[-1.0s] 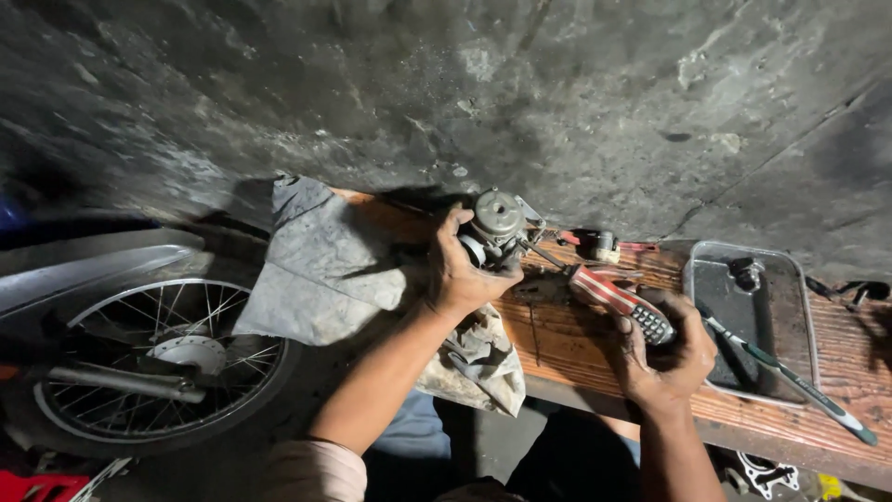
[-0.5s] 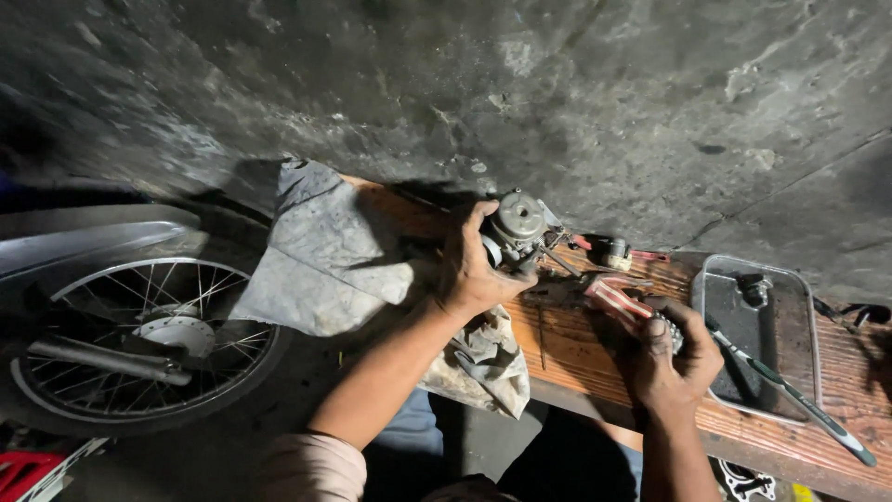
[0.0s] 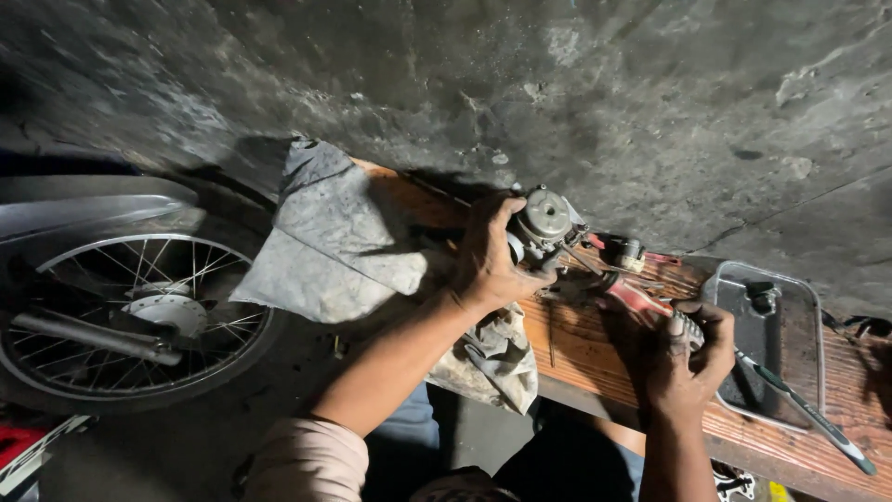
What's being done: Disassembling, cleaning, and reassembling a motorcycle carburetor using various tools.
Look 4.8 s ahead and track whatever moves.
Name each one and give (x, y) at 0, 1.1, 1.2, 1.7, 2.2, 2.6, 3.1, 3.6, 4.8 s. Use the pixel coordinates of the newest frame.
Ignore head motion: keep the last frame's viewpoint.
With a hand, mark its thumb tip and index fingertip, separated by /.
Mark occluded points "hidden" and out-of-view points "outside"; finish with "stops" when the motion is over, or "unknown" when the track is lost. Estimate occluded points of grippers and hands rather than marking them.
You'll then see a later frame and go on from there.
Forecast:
right hand: (677, 323)/(681, 313) (676, 301)/(654, 308) (676, 303)/(658, 307) (681, 309)/(657, 312) (683, 315)/(671, 312) (685, 321)/(672, 317) (681, 327)/(676, 322) (681, 324)/(676, 321) (672, 327)/(695, 307)

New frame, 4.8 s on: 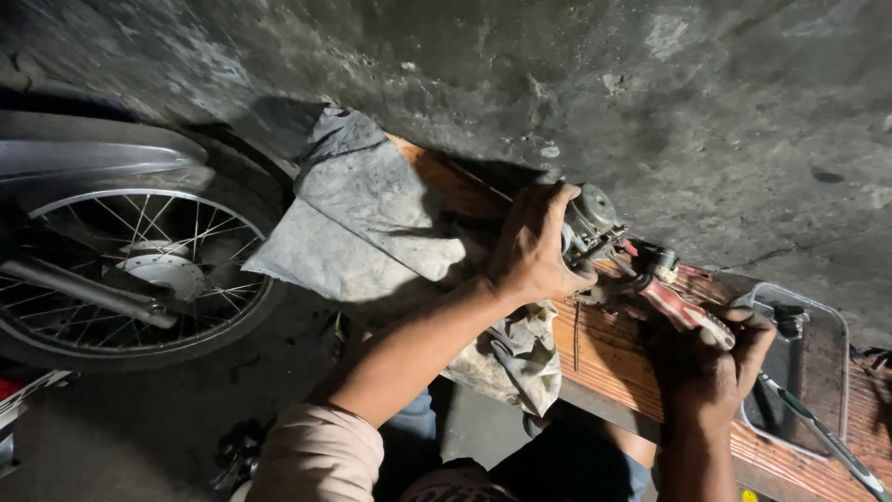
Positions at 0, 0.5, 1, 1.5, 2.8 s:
right hand: (703, 339)/(731, 321) (729, 321)/(722, 309) (730, 325)/(729, 326) (724, 335)/(728, 333) (703, 341)/(746, 323)

